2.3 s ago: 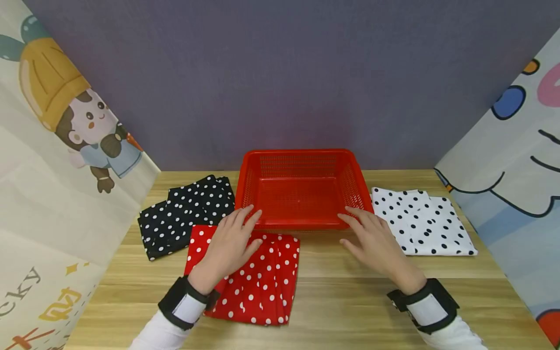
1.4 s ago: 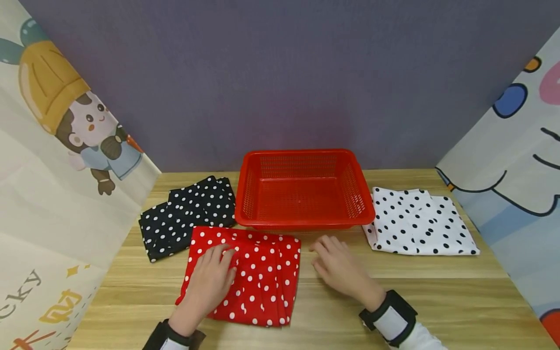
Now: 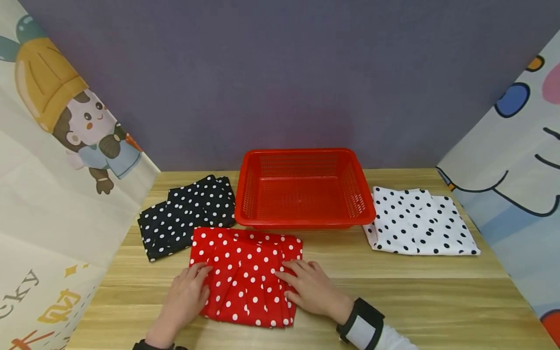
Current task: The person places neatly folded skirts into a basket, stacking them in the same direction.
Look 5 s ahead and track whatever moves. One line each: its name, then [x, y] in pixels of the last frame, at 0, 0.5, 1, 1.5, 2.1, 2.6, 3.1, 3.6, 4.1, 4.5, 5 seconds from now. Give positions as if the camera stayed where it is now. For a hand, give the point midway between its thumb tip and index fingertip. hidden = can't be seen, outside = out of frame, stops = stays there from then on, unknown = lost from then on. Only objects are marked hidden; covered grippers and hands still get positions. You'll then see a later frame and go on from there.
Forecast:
red polka-dot skirt: [245, 276] [263, 279] [280, 280] [294, 280] [306, 280] stops
left hand: [210, 281] [227, 288] [245, 290] [260, 290] [271, 286] [273, 279] [268, 261] [262, 266] [266, 266] [269, 269] [265, 272]
right hand: [282, 288] [301, 289] [318, 288] [333, 288] [344, 286] [345, 278] [350, 258] [353, 263] stops

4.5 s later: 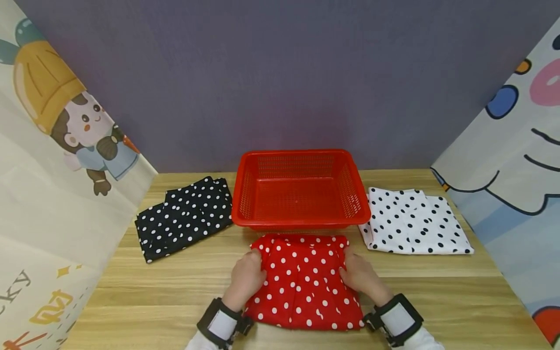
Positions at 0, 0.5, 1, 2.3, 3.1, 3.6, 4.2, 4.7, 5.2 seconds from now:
red polka-dot skirt: [303, 280] [302, 281] [303, 277] [304, 212] [301, 181] [299, 178] [301, 183] [299, 189] [298, 194]
left hand: [266, 269] [262, 272] [258, 274] [260, 202] [261, 171] [263, 171] [269, 176] [269, 182] [267, 183]
right hand: [345, 265] [346, 264] [354, 265] [351, 198] [345, 164] [340, 161] [337, 168] [331, 177] [328, 185]

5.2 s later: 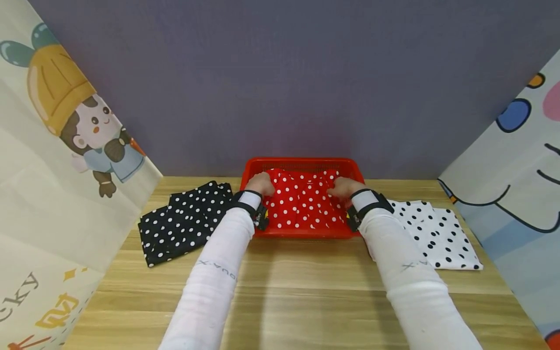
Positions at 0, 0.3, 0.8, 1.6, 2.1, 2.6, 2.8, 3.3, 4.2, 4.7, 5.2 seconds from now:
white polka-dot skirt: [426, 234] [426, 234] [426, 234] [426, 234] [426, 234] [426, 234] [426, 234] [422, 236] [425, 247] [426, 268] [419, 281]
left hand: [272, 189] [271, 194] [269, 196] [267, 211] [263, 233] [261, 255] [263, 257] [269, 260] [281, 267] [289, 273] [304, 279]
right hand: [334, 193] [335, 195] [334, 193] [338, 214] [349, 240] [376, 249] [387, 245] [405, 240] [413, 256] [416, 279] [410, 293]

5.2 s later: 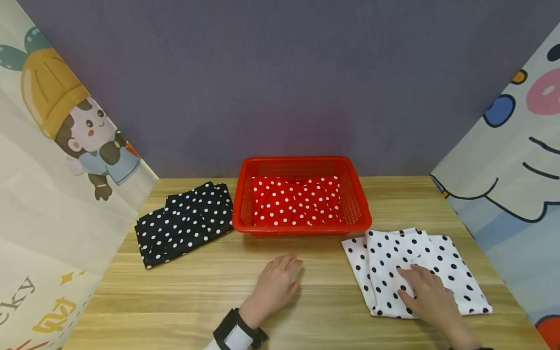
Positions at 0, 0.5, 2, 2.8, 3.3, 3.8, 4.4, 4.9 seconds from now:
white polka-dot skirt: [413, 273] [396, 282] [336, 286] [309, 285] [302, 283] stops
left hand: [302, 275] [320, 287] [305, 297] [272, 293] [265, 289] [260, 272] stops
right hand: [405, 285] [386, 292] [368, 281] [355, 282] [347, 283] [349, 270] stops

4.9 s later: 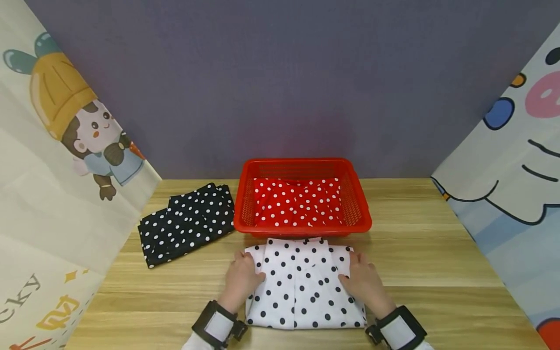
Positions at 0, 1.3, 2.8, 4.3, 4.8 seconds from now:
white polka-dot skirt: [303, 283] [303, 286] [303, 237] [300, 196] [299, 189]
left hand: [257, 269] [260, 275] [259, 223] [261, 184] [262, 177]
right hand: [352, 267] [351, 274] [352, 224] [345, 180] [342, 173]

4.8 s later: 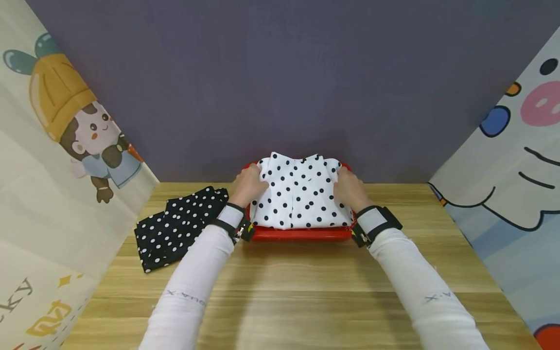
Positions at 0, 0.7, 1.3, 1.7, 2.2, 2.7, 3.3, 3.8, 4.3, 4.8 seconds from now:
white polka-dot skirt: [299, 193] [299, 198] [299, 202] stops
left hand: [262, 180] [265, 186] [269, 190] [269, 191] [269, 198] [264, 194] [239, 201] [215, 218] [197, 223] [197, 233]
right hand: [342, 177] [338, 182] [336, 188] [334, 194] [333, 200] [331, 194] [333, 211] [334, 234] [334, 254] [331, 263]

